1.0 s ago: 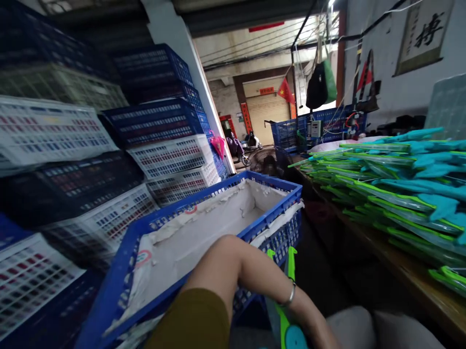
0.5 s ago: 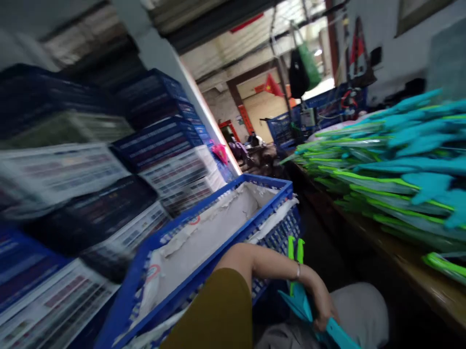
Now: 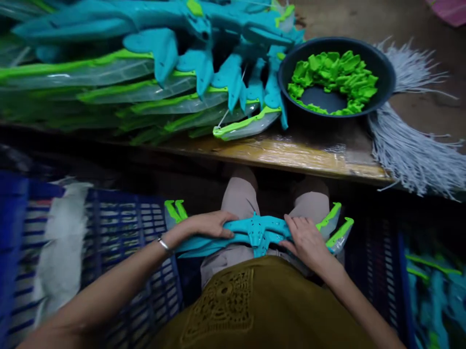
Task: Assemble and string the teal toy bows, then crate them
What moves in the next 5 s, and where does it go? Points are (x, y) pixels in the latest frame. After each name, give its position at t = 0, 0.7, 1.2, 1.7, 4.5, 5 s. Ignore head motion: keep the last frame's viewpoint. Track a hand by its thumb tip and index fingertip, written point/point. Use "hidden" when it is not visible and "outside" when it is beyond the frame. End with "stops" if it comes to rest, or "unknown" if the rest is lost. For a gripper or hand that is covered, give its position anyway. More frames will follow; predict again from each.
teal and green toy bow: (256, 229) (251, 224) (226, 214) (183, 196) hidden (137, 166)
teal and green toy bow: (261, 245) (252, 241) stops
small green plastic cap: hidden hidden hidden (332, 81) hidden (112, 170)
small green plastic cap: hidden hidden hidden hidden (320, 83) (212, 139)
left hand: (232, 239)/(237, 233) (221, 225)/(234, 212) unknown
right hand: (279, 238)/(284, 217) (288, 220)/(291, 208) (326, 83)/(335, 84) (318, 74)/(324, 83) (310, 83)/(318, 89) (231, 138)/(227, 145)

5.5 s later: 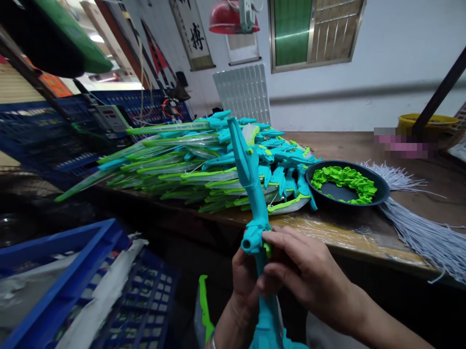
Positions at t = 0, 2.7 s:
right hand: (271, 257)/(260, 245) (387, 222)/(391, 226)

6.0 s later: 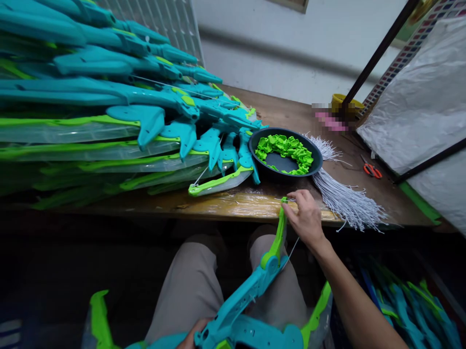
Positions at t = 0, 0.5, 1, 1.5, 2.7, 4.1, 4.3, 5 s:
teal and green toy bow: (217, 332) (219, 324) (235, 316) outside hidden outside outside outside
small green plastic cap: (224, 344) (225, 329) (238, 320) hidden hidden hidden hidden hidden
white bow string: (293, 249) (284, 201) (238, 227) (48, 334) hidden (184, 327) (187, 325) (195, 312)

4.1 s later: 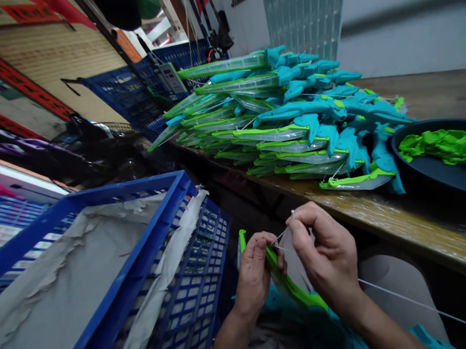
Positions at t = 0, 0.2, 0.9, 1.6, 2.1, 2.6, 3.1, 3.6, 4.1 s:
teal and green toy bow: (331, 323) (330, 324) (326, 320) (325, 323) (328, 322) (331, 319) (328, 318) (336, 318) (341, 324)
white bow string: (371, 285) (369, 285) (369, 281) (368, 279) (371, 283) (366, 279) (365, 279) (370, 277) (388, 281)
left hand: (265, 237)/(274, 243) (272, 244)/(276, 251) (277, 241)/(280, 252) (281, 245)/(280, 250) (284, 244)/(282, 253) (283, 241)/(285, 253) (287, 237)/(285, 254) (291, 236)/(288, 251) (294, 235)/(289, 253)
right hand: (292, 223)/(290, 240) (291, 217)/(291, 231) (295, 233)/(294, 245) (285, 244)/(285, 253) (289, 246)/(288, 258) (288, 242)/(285, 251) (296, 241)/(291, 250) (289, 245)/(285, 248) (312, 252)/(311, 263)

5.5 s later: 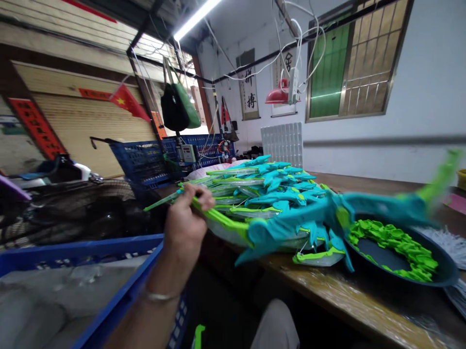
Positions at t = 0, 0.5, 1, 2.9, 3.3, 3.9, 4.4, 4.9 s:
teal and green toy bow: (339, 213) (288, 181) (265, 166) hidden hidden hidden hidden hidden
teal and green toy bow: (198, 337) outside outside outside outside outside outside outside

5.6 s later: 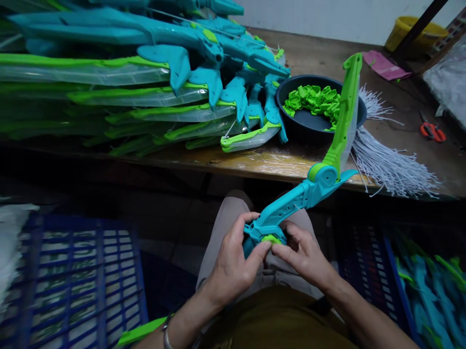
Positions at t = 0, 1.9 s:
right hand: (269, 243)/(266, 235) (299, 90)/(300, 96)

